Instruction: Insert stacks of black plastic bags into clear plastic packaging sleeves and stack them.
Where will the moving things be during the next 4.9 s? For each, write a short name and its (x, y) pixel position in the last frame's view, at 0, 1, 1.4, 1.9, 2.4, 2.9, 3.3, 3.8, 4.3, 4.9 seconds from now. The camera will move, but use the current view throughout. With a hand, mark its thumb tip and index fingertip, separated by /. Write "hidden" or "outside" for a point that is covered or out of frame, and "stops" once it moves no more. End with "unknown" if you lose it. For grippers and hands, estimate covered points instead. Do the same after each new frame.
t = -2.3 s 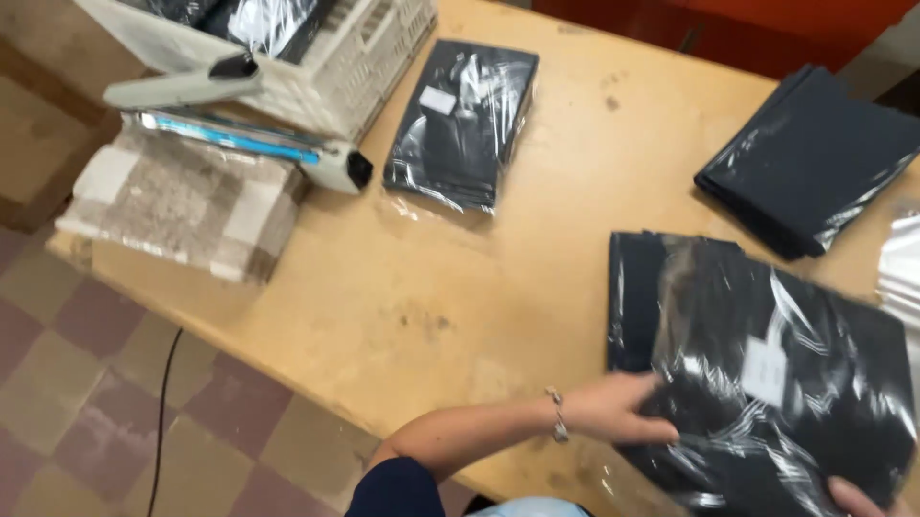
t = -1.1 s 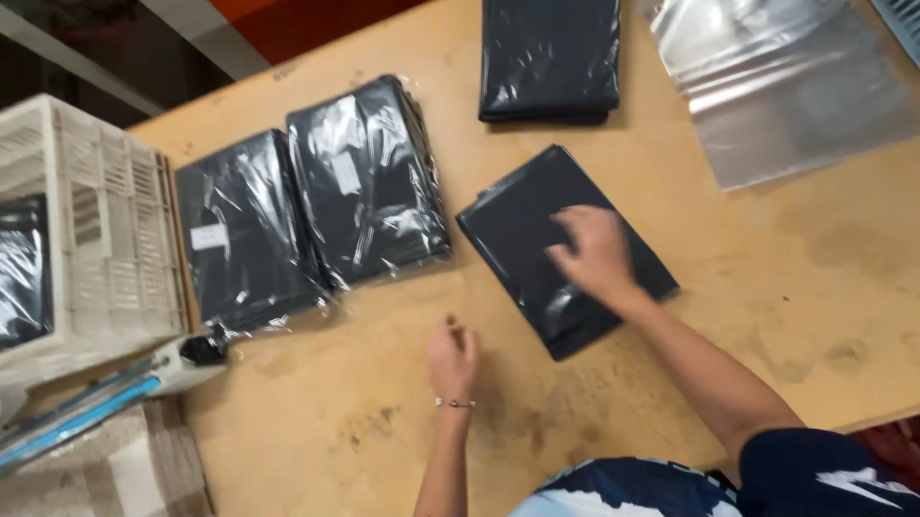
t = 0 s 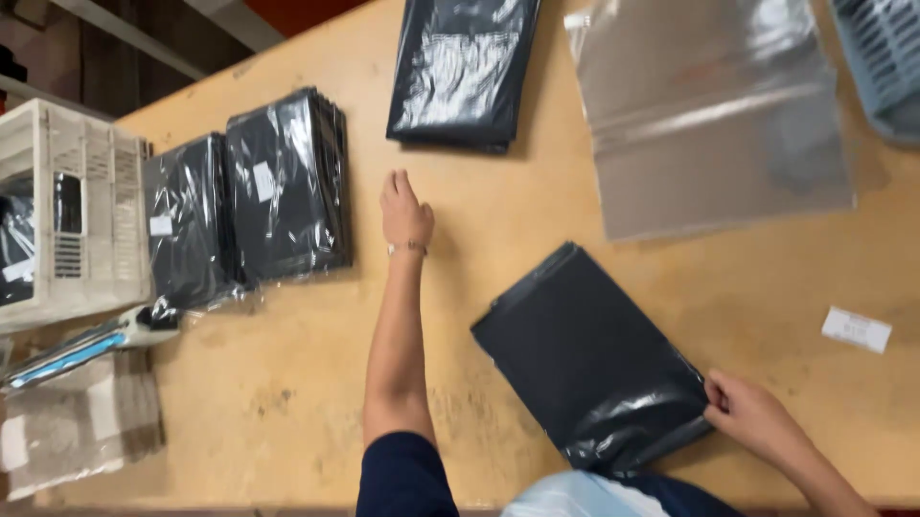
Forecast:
stack of black plastic bags: (592, 359) (682, 352) (686, 366) (686, 366) (686, 366) (686, 366) (686, 366) (686, 366) (686, 366) (654, 354)
stack of black plastic bags: (463, 65) (451, 179) (433, 329) (426, 361) (441, 344) (433, 361) (440, 335) (438, 329) (451, 357) (436, 360)
left hand: (424, 212)/(409, 181) (430, 265)/(425, 265) (435, 436)/(404, 418) (420, 454)/(408, 445) (428, 465)/(423, 458) (383, 451)/(390, 439) (405, 424)/(394, 419) (398, 394)/(405, 390) (421, 430)/(403, 417) (659, 434)/(648, 422)
right hand: (710, 412)/(717, 407) (797, 383)/(805, 374) (515, 383)/(532, 362) (478, 386)/(491, 369) (534, 362)/(537, 362) (480, 394)/(488, 394) (500, 382)/(512, 365) (491, 389)/(520, 374) (547, 421)/(568, 412) (703, 343)/(753, 323)

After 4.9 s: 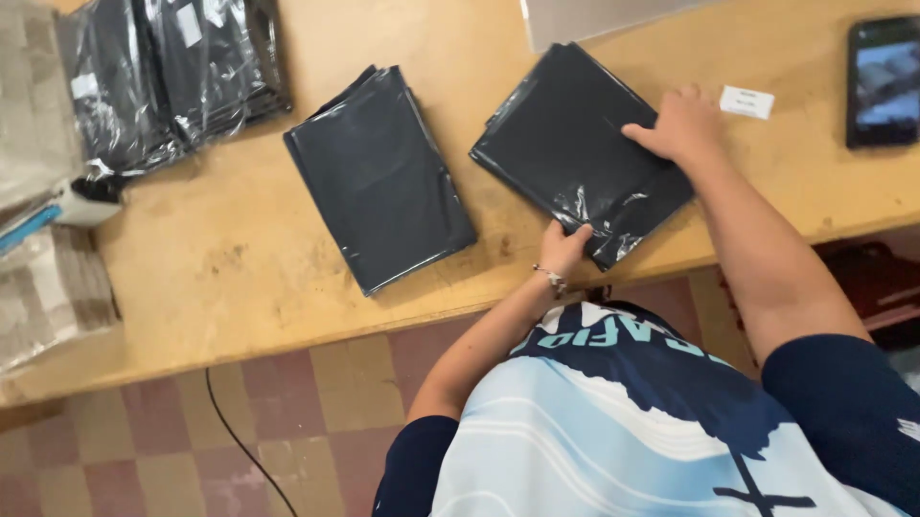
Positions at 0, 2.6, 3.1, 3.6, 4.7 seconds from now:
stack of black plastic bags: (582, 152) (362, 149) (336, 155) (336, 155) hidden
folded black plastic bag: hidden hidden hidden (356, 211) (355, 191)
left hand: (587, 224)/(579, 221) (440, 205)/(423, 199) (515, 139)/(514, 130) (290, 263)/(358, 211) (309, 208)/(309, 209)

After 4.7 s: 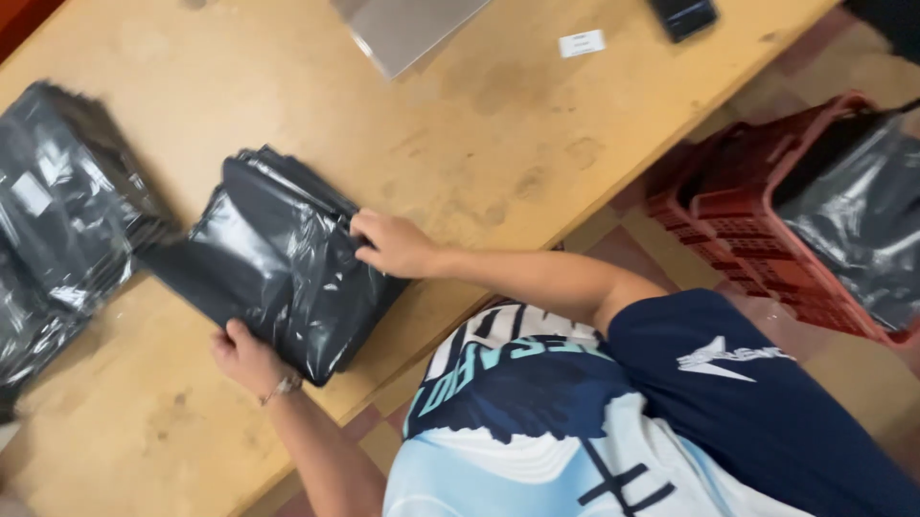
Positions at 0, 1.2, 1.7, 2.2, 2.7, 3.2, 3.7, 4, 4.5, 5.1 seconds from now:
stack of black plastic bags: (299, 261) (313, 254) (308, 249) (301, 242) (383, 207) (376, 213) stops
folded black plastic bag: (273, 273) (302, 246) (300, 244) (296, 241) (378, 204) hidden hidden hidden hidden hidden
clear plastic sleeve: (410, 26) (410, 26) (410, 26) (410, 26) (410, 26) (410, 26) outside outside outside outside
left hand: (234, 314)/(235, 316) (333, 352)/(291, 336) (338, 362)/(293, 332) (331, 360)/(297, 330) (383, 299)/(374, 301) (420, 56)/(420, 42) (415, 39)/(413, 42) (403, 15)/(405, 22) outside outside
right hand: (359, 250)/(359, 231) (388, 235)/(384, 220) (389, 235)/(387, 217) (385, 244)/(393, 228) (449, 228)/(456, 203) (451, 66)/(448, 58) (465, 29)/(457, 26) (450, 26)/(445, 26) outside outside

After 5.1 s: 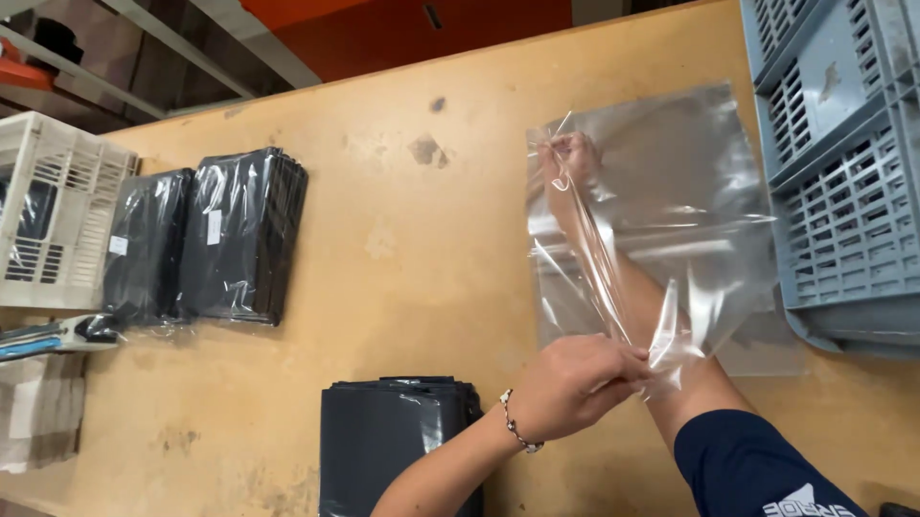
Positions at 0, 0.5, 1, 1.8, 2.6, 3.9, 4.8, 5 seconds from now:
clear plastic sleeve: (650, 244) (651, 244) (649, 236) (557, 246) (418, 317) (414, 342) (446, 386) (434, 310)
left hand: (638, 380)/(640, 378) (640, 393)/(635, 391) (616, 388)/(611, 387) (474, 333)/(476, 332) (374, 460)/(370, 451) (332, 485)/(315, 492) (288, 500)/(279, 502) (273, 393)/(273, 398)
right hand: (544, 146)/(557, 147) (562, 148)/(567, 146) (547, 155)/(548, 151) (535, 361)/(529, 330) (374, 482)/(379, 469) (440, 460)/(437, 451) (442, 500)/(457, 497) (439, 413)/(437, 419)

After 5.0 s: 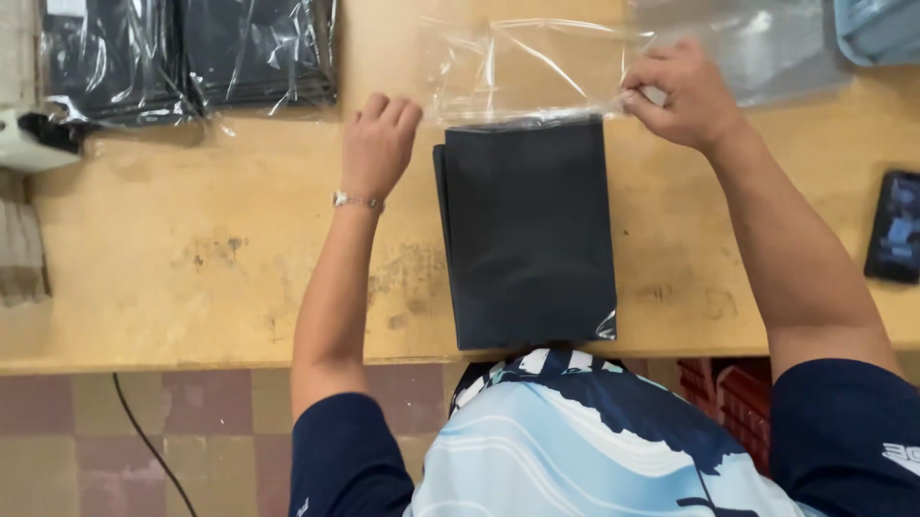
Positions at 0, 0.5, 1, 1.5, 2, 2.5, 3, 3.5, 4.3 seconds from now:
clear plastic sleeve: (529, 75) (490, 75) (503, 80) (502, 90) (512, 85) (510, 82) (508, 79) (509, 82) (508, 134)
left hand: (414, 121)/(415, 125) (431, 166)/(428, 161) (448, 164)/(446, 165) (454, 165)/(459, 165) (434, 147)/(441, 149) (451, 155)/(445, 163) (466, 156)/(434, 157) (463, 153)/(443, 157) (425, 201)/(423, 203)
right hand: (628, 92)/(627, 97) (581, 137)/(568, 124) (565, 133)/(566, 130) (578, 157)/(574, 164) (606, 132)/(603, 155) (582, 150)/(601, 144) (580, 152)/(603, 145) (584, 147)/(603, 150) (589, 165)/(583, 167)

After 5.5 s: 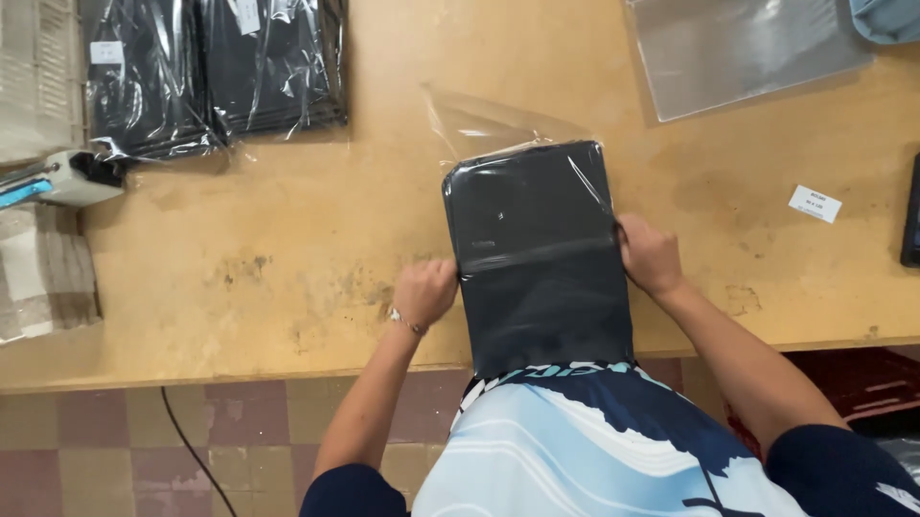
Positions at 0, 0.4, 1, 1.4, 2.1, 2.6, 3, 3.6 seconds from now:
stack of black plastic bags: (538, 258) (533, 264) (545, 255) (552, 208) (553, 161) (565, 160) (580, 153) (602, 163)
clear plastic sleeve: (525, 184) (523, 232) (541, 234) (549, 196) (553, 172) (569, 170) (583, 163) (606, 168)
small white paper label: (815, 204) (815, 204) (815, 204) (815, 204) (815, 204) (806, 200) (802, 202) (598, 231)
left hand: (450, 279)/(446, 279) (461, 354)/(457, 353) (451, 303)/(442, 312) (350, 119)/(343, 157) (481, 281)/(474, 299) (561, 301)/(535, 282) (559, 263)/(550, 274) (661, 271)/(649, 281)
right hand: (617, 230)/(614, 221) (624, 299)/(620, 291) (650, 278)/(651, 274) (795, 80)/(799, 113) (669, 207)/(666, 217) (805, 212)/(843, 195) (811, 214)/(818, 201) (603, 249)/(598, 217)

